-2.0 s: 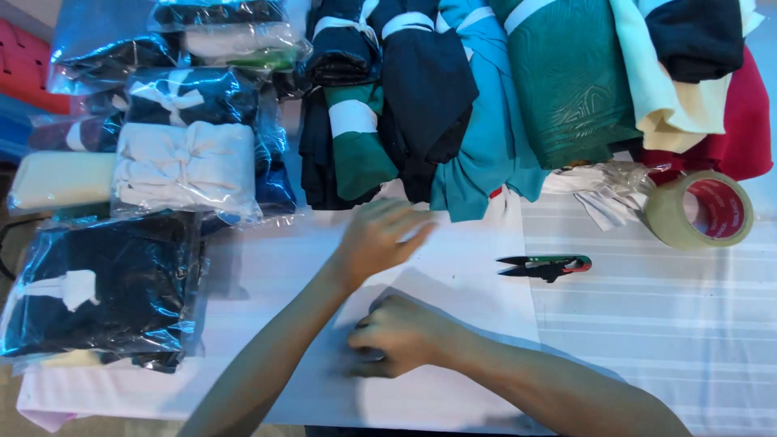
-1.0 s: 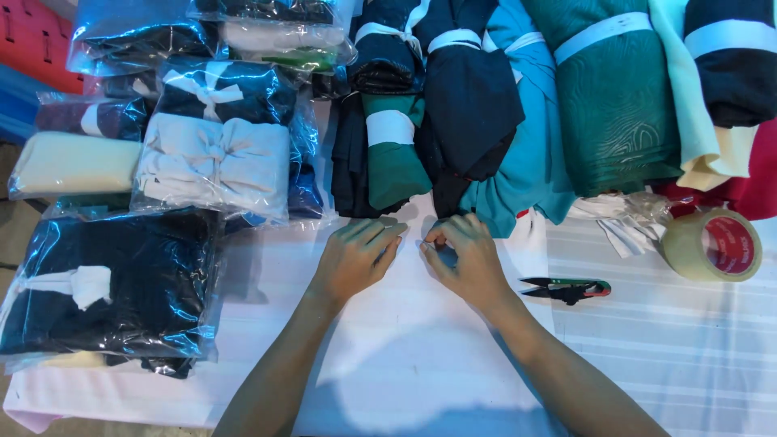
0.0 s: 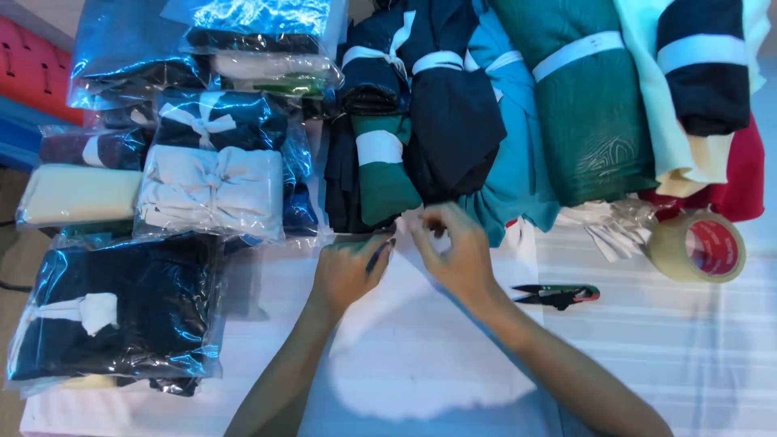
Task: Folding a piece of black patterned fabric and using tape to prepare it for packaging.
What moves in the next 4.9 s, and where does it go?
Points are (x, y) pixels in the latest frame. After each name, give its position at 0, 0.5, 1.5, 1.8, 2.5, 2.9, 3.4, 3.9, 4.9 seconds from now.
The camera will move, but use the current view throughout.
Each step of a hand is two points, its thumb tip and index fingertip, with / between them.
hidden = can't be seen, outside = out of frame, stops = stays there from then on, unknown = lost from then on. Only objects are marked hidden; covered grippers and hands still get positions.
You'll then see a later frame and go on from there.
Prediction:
black patterned fabric: (375, 73) (375, 73) (366, 58) (389, 110) (425, 302) (432, 301) (433, 299) (434, 305) (431, 309)
white cloth tie strip: (379, 55) (379, 55) (357, 33) (386, 96) (440, 313) (448, 314) (453, 299) (448, 298) (444, 300)
left hand: (392, 241)/(387, 242) (389, 242)/(385, 243) (391, 250)/(377, 237) (391, 252)/(376, 233) (430, 308)/(429, 266) (441, 297)/(422, 254) (447, 312)/(450, 296) (444, 300)/(445, 300) (442, 310)/(452, 310)
right hand: (411, 223)/(417, 224) (358, 173)/(388, 123) (382, 66)/(369, 33) (414, 137)/(398, 109) (439, 330)/(446, 293) (463, 284)/(476, 310) (451, 303)/(451, 305) (463, 288)/(455, 297) (450, 301)/(453, 312)

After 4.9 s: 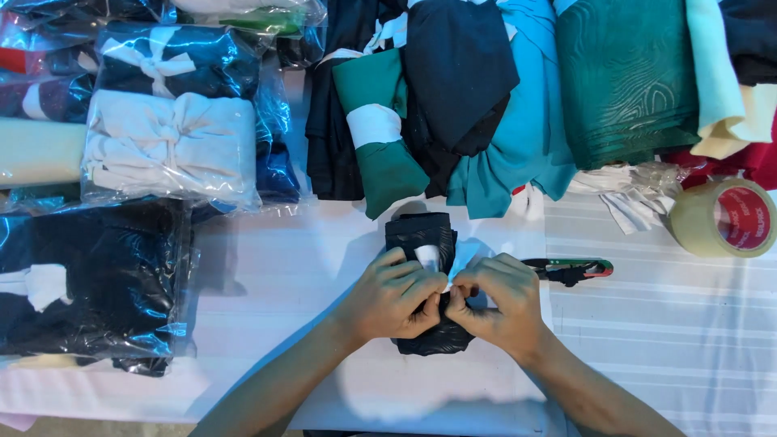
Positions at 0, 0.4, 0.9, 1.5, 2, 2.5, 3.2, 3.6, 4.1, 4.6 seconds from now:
black patterned fabric: (427, 285) (431, 284) (432, 283) (434, 283) (434, 283) (436, 284) (436, 284) (444, 282) (416, 288) (413, 281)
white cloth tie strip: (442, 276) (439, 282) (447, 284) (447, 281) (452, 275) (439, 278) (514, 238) (526, 209) stops
left hand: (439, 287)/(450, 288) (447, 294)/(455, 276) (435, 291)/(433, 290) (443, 289)/(438, 281) (434, 284)/(440, 259) (390, 257)/(383, 262) (374, 264)/(376, 249) (430, 318)/(479, 286) (393, 303)/(370, 274) (407, 355)/(392, 308)
right hand: (449, 277)/(452, 289) (452, 292)/(452, 283) (450, 302)/(454, 279) (459, 284)/(458, 277) (490, 246)/(470, 249) (471, 277)/(455, 275) (580, 221)/(587, 204) (495, 240)/(494, 263) (473, 252)/(484, 279) (470, 268)/(476, 275)

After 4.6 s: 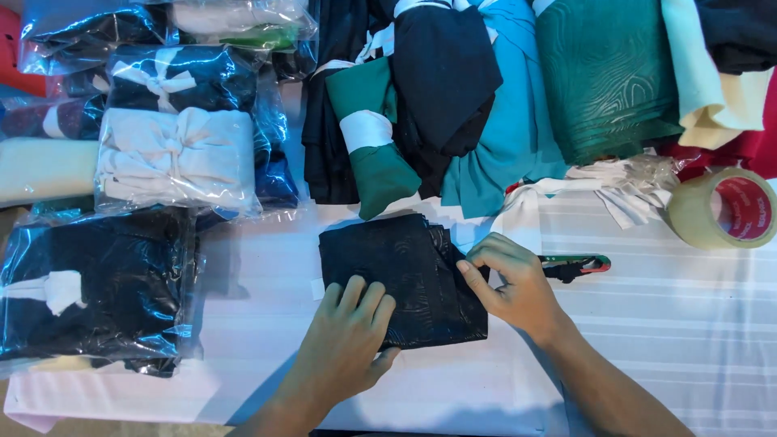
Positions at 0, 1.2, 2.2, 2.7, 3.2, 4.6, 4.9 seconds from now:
black patterned fabric: (404, 279) (344, 291) (326, 299) (326, 299) (350, 297) (390, 275) (385, 271)
white cloth tie strip: (516, 206) (516, 206) (523, 244) (489, 281) (620, 203) (627, 195) (627, 195)
left hand: (402, 354)/(387, 307) (289, 341)/(283, 365) (494, 328)/(511, 327) (465, 304)/(469, 313) (366, 257)/(361, 235) (319, 242)/(305, 215) (290, 323)/(285, 332)
right hand: (459, 265)/(466, 272) (450, 268)/(451, 258) (539, 292)/(562, 225) (484, 303)/(469, 283) (576, 214)/(626, 181) (529, 236)/(526, 226) (529, 228)/(527, 215)

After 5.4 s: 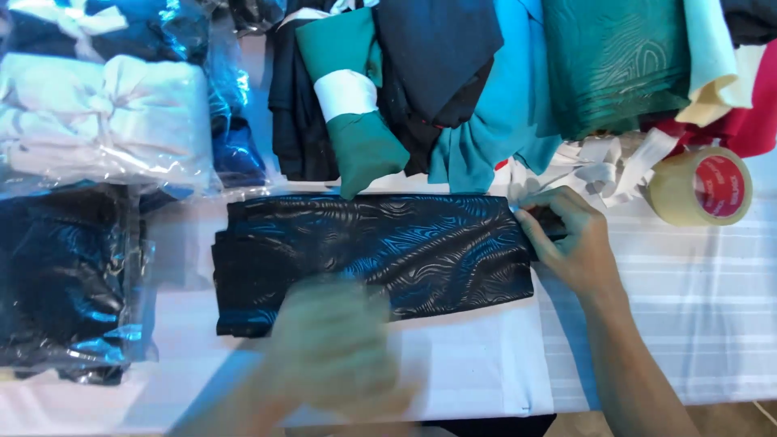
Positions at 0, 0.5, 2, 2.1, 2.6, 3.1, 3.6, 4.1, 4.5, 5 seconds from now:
black patterned fabric: (376, 257) (381, 265) (381, 266) (379, 266) (383, 267) (385, 267) (383, 271) (375, 272) (393, 269) (400, 262)
thread snips: (550, 223) (565, 248) (637, 226) stops
left hand: (381, 262)/(373, 264) (329, 217)/(318, 196) (334, 221)/(325, 208) (334, 221)/(325, 207) (335, 219)/(326, 209) (330, 217)/(325, 208) (314, 246)/(289, 229) (291, 249)/(279, 230) (312, 231)/(303, 219) (284, 237)/(288, 209)
right hand: (514, 210)/(522, 210) (570, 236)/(549, 205) (474, 205)/(469, 185) (459, 205)/(459, 187) (462, 210)/(467, 195) (487, 207)/(476, 200) (452, 259)/(471, 239) (443, 241)/(443, 214) (480, 252)/(496, 250) (494, 221)/(500, 234)

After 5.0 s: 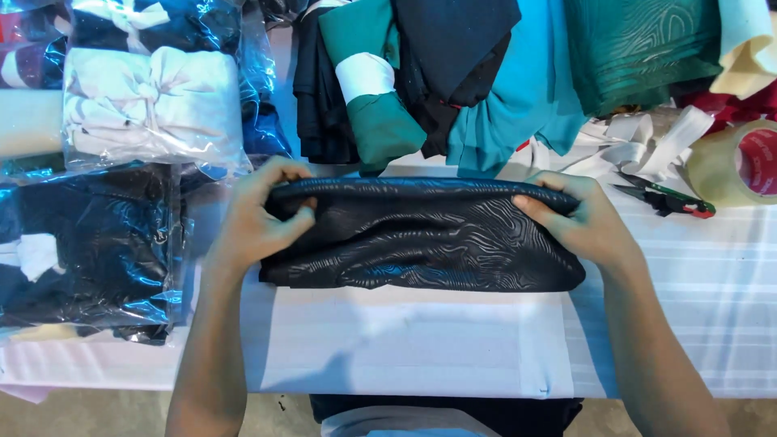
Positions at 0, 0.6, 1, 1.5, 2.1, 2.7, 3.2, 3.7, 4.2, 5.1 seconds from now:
black patterned fabric: (419, 235) (414, 238) (431, 256) (443, 235) (450, 304) (450, 310) (443, 266) (443, 267) (440, 264) (437, 263)
left hand: (310, 208)/(314, 182) (324, 225)/(327, 186) (338, 235)/(361, 234) (328, 207)/(337, 202) (362, 313)/(363, 292) (328, 244)/(336, 219) (335, 187)/(329, 161) (359, 214)/(350, 179) (359, 232)/(354, 186) (327, 216)/(339, 207)
right hand: (516, 199)/(522, 211) (488, 225)/(494, 216) (520, 259)/(499, 228) (544, 205)/(554, 196) (548, 259)/(545, 249) (509, 254)/(515, 235) (512, 189)/(520, 147) (514, 205)/(503, 155) (515, 184)/(521, 172) (527, 178)/(531, 177)

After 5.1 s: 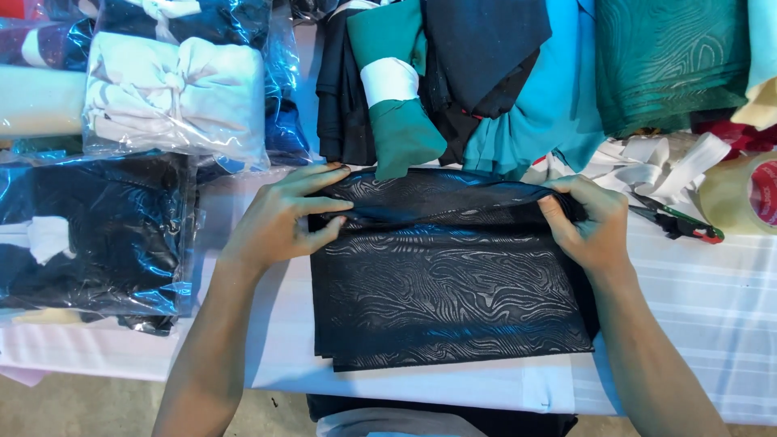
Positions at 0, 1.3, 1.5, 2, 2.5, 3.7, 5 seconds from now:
left hand: (342, 216)/(354, 207) (377, 243)/(378, 211) (379, 235)/(383, 195) (371, 216)/(366, 202) (353, 197)/(364, 199) (353, 221)/(341, 170) (336, 283)/(335, 282)
right hand: (542, 190)/(546, 189) (543, 189)/(541, 183) (538, 170)/(528, 158) (488, 226)/(508, 157) (501, 212)/(499, 199) (526, 216)/(540, 146) (504, 254)/(521, 255)

